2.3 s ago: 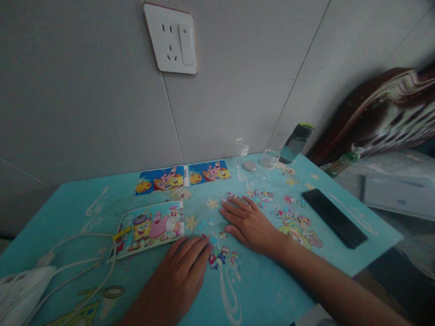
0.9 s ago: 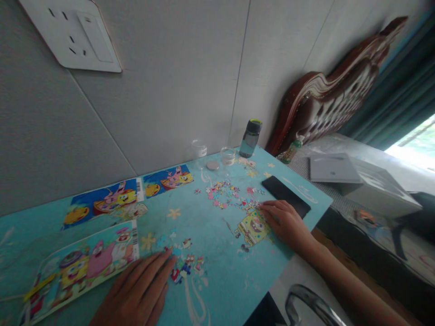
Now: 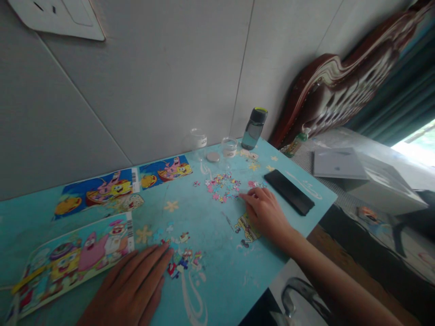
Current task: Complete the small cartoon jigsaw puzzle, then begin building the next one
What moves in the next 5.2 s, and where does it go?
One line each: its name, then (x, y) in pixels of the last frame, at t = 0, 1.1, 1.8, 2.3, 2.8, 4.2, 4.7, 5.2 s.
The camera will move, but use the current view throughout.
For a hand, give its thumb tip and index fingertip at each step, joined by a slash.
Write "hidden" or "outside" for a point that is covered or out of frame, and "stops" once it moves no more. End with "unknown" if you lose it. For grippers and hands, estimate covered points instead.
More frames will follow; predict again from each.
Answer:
right hand: (249, 204)/(240, 196) (215, 268)/(204, 254) (247, 241)/(229, 219) (264, 216)/(258, 205) (263, 211)/(259, 207) (267, 234)/(255, 220) (204, 258)/(190, 242) (269, 239)/(256, 220)

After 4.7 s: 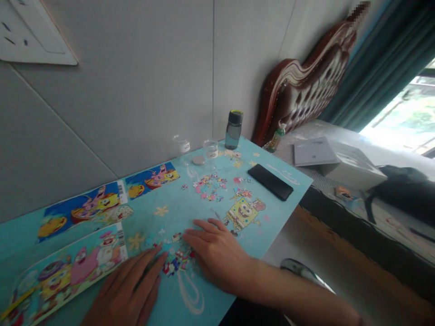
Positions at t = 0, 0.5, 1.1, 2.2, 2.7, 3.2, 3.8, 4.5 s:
right hand: (196, 251)/(182, 239) (255, 225)/(242, 211) (222, 215)/(212, 204) (211, 251)/(184, 240) (190, 239)/(187, 238) (190, 242)/(188, 239) (198, 238)/(196, 238) (199, 226)/(198, 226)

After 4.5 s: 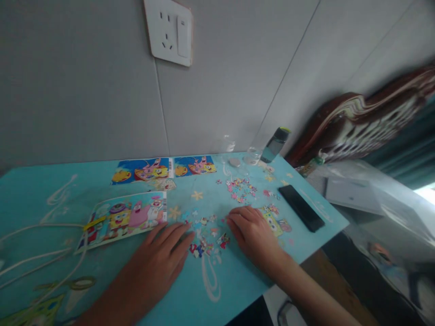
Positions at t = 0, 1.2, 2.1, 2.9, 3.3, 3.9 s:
right hand: (231, 222)/(228, 222) (278, 229)/(260, 216) (287, 230)/(274, 219) (273, 233)/(256, 218) (289, 227)/(277, 213) (284, 234)/(269, 222)

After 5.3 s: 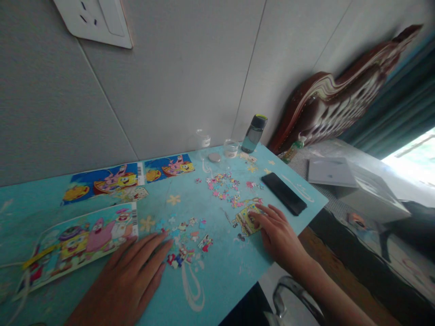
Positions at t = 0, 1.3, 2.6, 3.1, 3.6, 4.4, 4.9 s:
right hand: (265, 227)/(249, 220) (258, 208)/(248, 196) (264, 208)/(252, 198) (252, 211)/(234, 200) (253, 202)/(239, 189) (209, 195)/(202, 180) (225, 192)/(218, 179)

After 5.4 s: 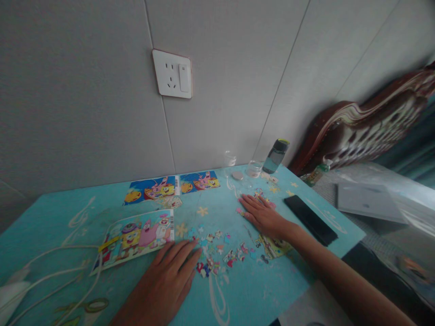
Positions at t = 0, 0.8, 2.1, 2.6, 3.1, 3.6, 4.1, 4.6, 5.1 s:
SpongeBob picture card with white border: (136, 237) (136, 237) (136, 237) (143, 231) (146, 219) (143, 221) stops
left hand: (188, 269)/(203, 253) (194, 270)/(206, 258) (181, 256)/(188, 238) (142, 244)/(141, 232) (147, 236)/(146, 220) (170, 265)/(169, 266) (174, 268)/(179, 259) (161, 250)/(165, 230) (158, 248)/(157, 236)
right hand: (246, 217)/(239, 200) (246, 251)/(231, 230) (214, 226)/(205, 221) (213, 224)/(204, 222) (213, 224)/(206, 223) (214, 226)/(205, 224) (202, 265)/(198, 261) (204, 262)/(206, 262) (188, 208)/(185, 209)

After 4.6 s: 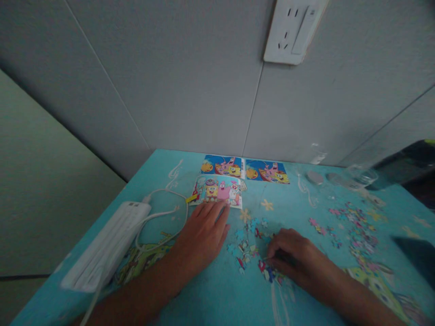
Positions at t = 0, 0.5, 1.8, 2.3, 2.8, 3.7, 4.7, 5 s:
small blue puzzle piece: hidden hidden hidden (267, 225) (268, 213) (251, 194) (250, 195) hidden
left hand: (228, 226)/(232, 209) (225, 223)/(224, 211) (222, 223)/(224, 211) (219, 222)/(224, 213) (238, 217)/(244, 209) (241, 209)/(250, 200) stops
right hand: (269, 261)/(271, 263) (254, 196)/(249, 196) (277, 225)/(273, 227) (270, 228)/(268, 224) (273, 213)/(270, 216) (256, 195)/(252, 195) (255, 198)/(250, 196) (261, 192)/(256, 193)

